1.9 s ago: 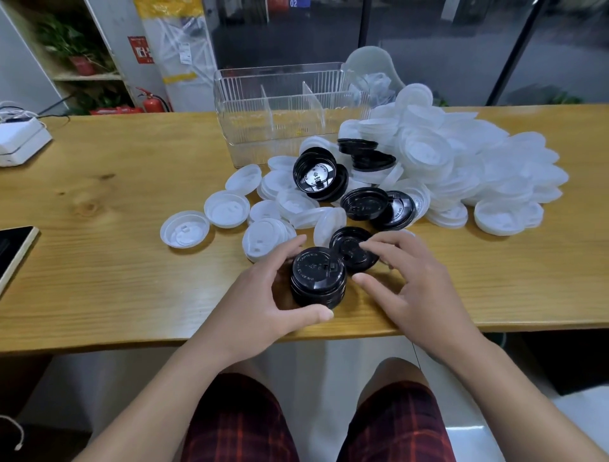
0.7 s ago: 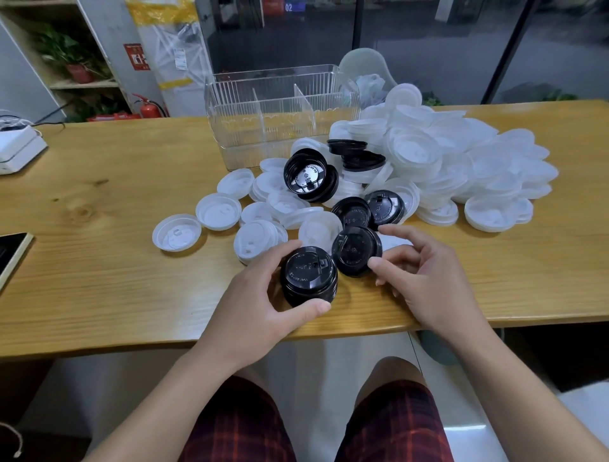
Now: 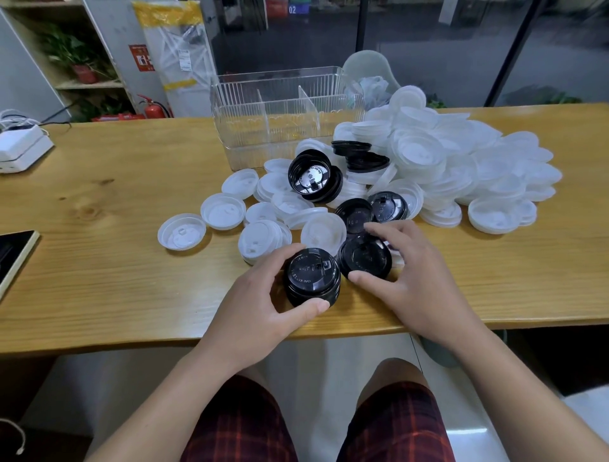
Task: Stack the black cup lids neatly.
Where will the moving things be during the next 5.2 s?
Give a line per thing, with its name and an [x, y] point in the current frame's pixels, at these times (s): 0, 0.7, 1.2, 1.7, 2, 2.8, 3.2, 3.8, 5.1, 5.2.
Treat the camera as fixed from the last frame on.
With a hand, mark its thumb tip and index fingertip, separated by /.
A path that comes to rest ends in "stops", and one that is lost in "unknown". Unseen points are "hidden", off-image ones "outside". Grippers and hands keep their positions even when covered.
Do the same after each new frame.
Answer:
black cup lid: [365, 255] [368, 248] [374, 261] [376, 263] [343, 258] [312, 270] hidden hidden hidden hidden
black cup lid: hidden hidden [350, 268] [350, 268] [350, 268] [350, 268] [361, 266] [332, 255] [306, 269] [307, 267]
left hand: [325, 304]/[313, 250] [325, 302]/[316, 250] [325, 303]/[316, 250] [325, 305]/[309, 247] [327, 305]/[314, 253] [322, 309]/[307, 253] [331, 295]/[315, 245] [326, 300]/[302, 240] [323, 308]/[301, 242] [322, 306]/[306, 245]
right hand: [353, 276]/[365, 228] [351, 263]/[373, 219] [367, 267]/[389, 228] [372, 290]/[376, 230] [334, 280]/[347, 246] [307, 296]/[328, 237] [359, 284]/[360, 241] [339, 279]/[342, 230] [318, 297]/[306, 242] [319, 296]/[312, 239]

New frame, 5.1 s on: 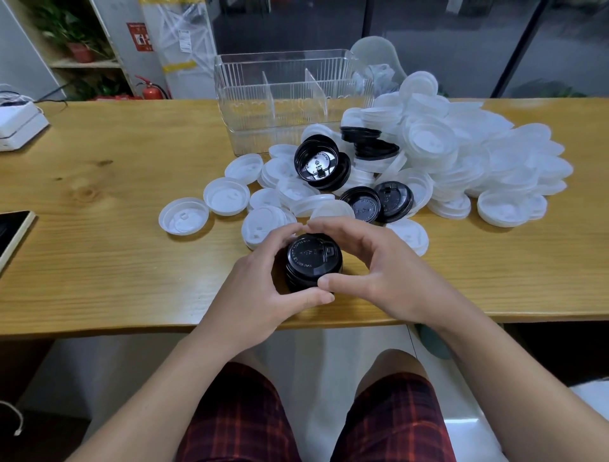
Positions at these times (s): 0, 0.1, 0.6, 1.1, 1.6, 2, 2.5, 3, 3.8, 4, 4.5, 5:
stack of black cup lids: [312, 266] [314, 264] [312, 262] [310, 262] [312, 263] [317, 264] [317, 261] [318, 261] [312, 255] [309, 253] [294, 240] [286, 234]
black cup lid: [360, 205] [360, 205] [366, 207] [386, 229] [388, 250] [393, 236] [318, 245] [319, 250] hidden hidden hidden hidden
black cup lid: [392, 201] [392, 201] [392, 201] [392, 201] [392, 201] [392, 201] [392, 201] [392, 201] [386, 213] [385, 214] [335, 207] [285, 222]
left hand: [330, 297]/[309, 228] [330, 295]/[314, 232] [330, 274]/[317, 231] [328, 276]/[315, 234] [325, 279]/[312, 226] [332, 288]/[312, 237] [337, 286]/[314, 238] [335, 290]/[318, 231] [332, 275]/[316, 230] [327, 272]/[311, 229] [312, 260]/[292, 217] [300, 254]/[281, 209]
right hand: [326, 285]/[315, 229] [327, 284]/[320, 226] [374, 231]/[375, 226] [383, 241]/[390, 238] [403, 257]/[406, 216] [392, 251]/[406, 205] [312, 260]/[322, 238] [306, 272]/[325, 234] [383, 223]/[405, 185] [381, 232]/[391, 180] [328, 226]/[343, 191] [272, 243]/[291, 199]

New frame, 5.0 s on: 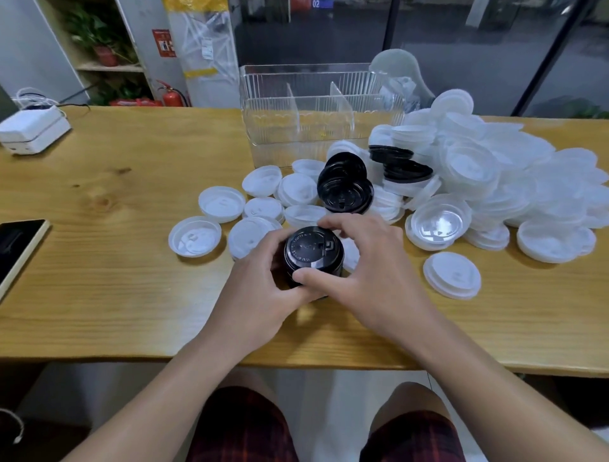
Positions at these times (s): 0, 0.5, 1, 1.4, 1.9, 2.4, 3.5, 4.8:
stack of black cup lids: [312, 263] [314, 258] [316, 259] [322, 256] stops
black cup lid: [341, 188] [341, 188] [339, 187] [338, 187] [333, 217] [324, 237] hidden hidden
black cup lid: hidden hidden hidden hidden [344, 191] [344, 191] [339, 195] [326, 230]
left hand: [327, 286]/[307, 235] [331, 283]/[317, 228] [335, 269]/[318, 229] [339, 265]/[328, 229] [339, 270]/[326, 224] [338, 275]/[323, 229] [340, 268]/[327, 230] [339, 272]/[321, 226]
right hand: [298, 275]/[320, 226] [340, 228]/[344, 204] [351, 211]/[349, 207] [346, 208]/[358, 215] [359, 211]/[346, 195] [331, 251]/[331, 222] [355, 212]/[352, 214] [345, 224]/[328, 213]

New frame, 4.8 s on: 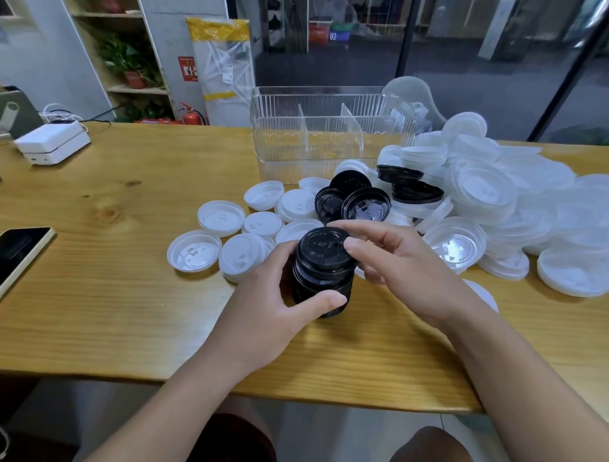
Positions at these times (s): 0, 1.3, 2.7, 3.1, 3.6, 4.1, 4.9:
black cup lid: [366, 206] [364, 205] [355, 226] [369, 225] [360, 227] [353, 233] [357, 223]
right hand: [348, 244]/[330, 231] [380, 225]/[375, 219] [364, 236]/[367, 241] [366, 232]/[371, 233] [377, 220]/[376, 212] [336, 242]/[353, 213] [351, 241]/[371, 198]

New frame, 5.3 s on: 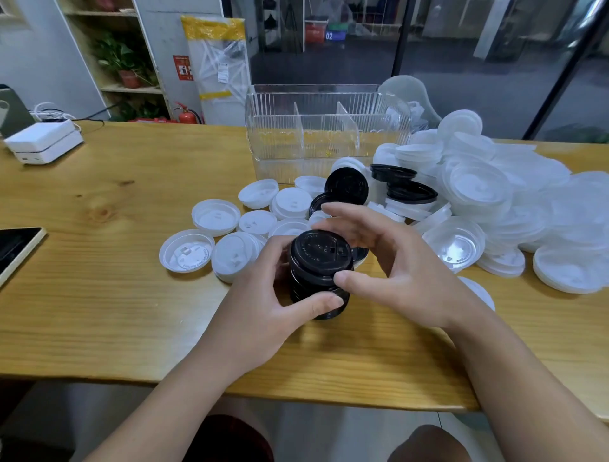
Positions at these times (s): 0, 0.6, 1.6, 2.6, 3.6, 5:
black cup lid: [358, 252] [358, 252] [365, 260] [320, 260] hidden hidden
black cup lid: [411, 192] [411, 192] [411, 192] [411, 192] [413, 184] [389, 202]
left hand: [335, 298]/[316, 250] [340, 296]/[319, 233] [334, 292]/[327, 245] [333, 302]/[319, 248] [357, 276]/[340, 240] [357, 286]/[334, 218]
right hand: [342, 277]/[333, 212] [352, 248]/[343, 215] [356, 235]/[366, 201] [334, 283]/[327, 219] [411, 195]/[419, 184] [396, 213]/[411, 155]

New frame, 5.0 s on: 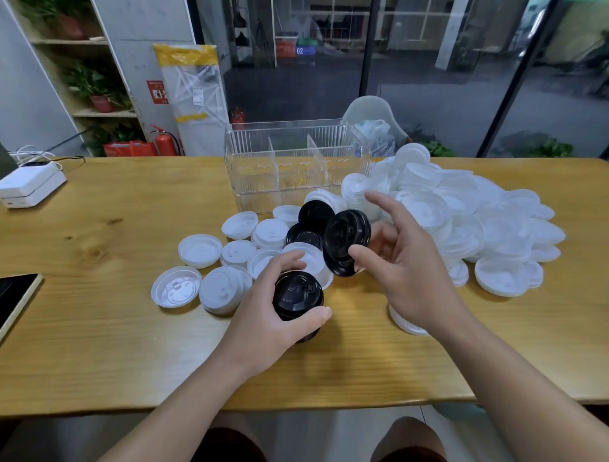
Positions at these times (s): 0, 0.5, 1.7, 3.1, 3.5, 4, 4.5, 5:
black cup lid: [346, 242] [300, 286] hidden hidden hidden hidden hidden hidden
black cup lid: hidden [335, 258] [345, 298] [299, 295] hidden hidden hidden hidden
black cup lid: hidden [371, 248] [371, 248] [371, 248] [371, 247] [360, 256] [351, 252] [303, 294]
left hand: [326, 310]/[305, 254] [325, 319]/[300, 266] [317, 314]/[309, 273] [323, 331]/[293, 266] [321, 320]/[305, 276] [321, 320]/[307, 275] [321, 318]/[307, 275] [323, 325]/[301, 271]
right hand: [354, 249]/[362, 202] [318, 304]/[314, 273] [335, 316]/[344, 302] [298, 307]/[308, 282] [365, 272]/[373, 251] [353, 280]/[370, 278] [362, 264]/[368, 262] [316, 313]/[323, 275]

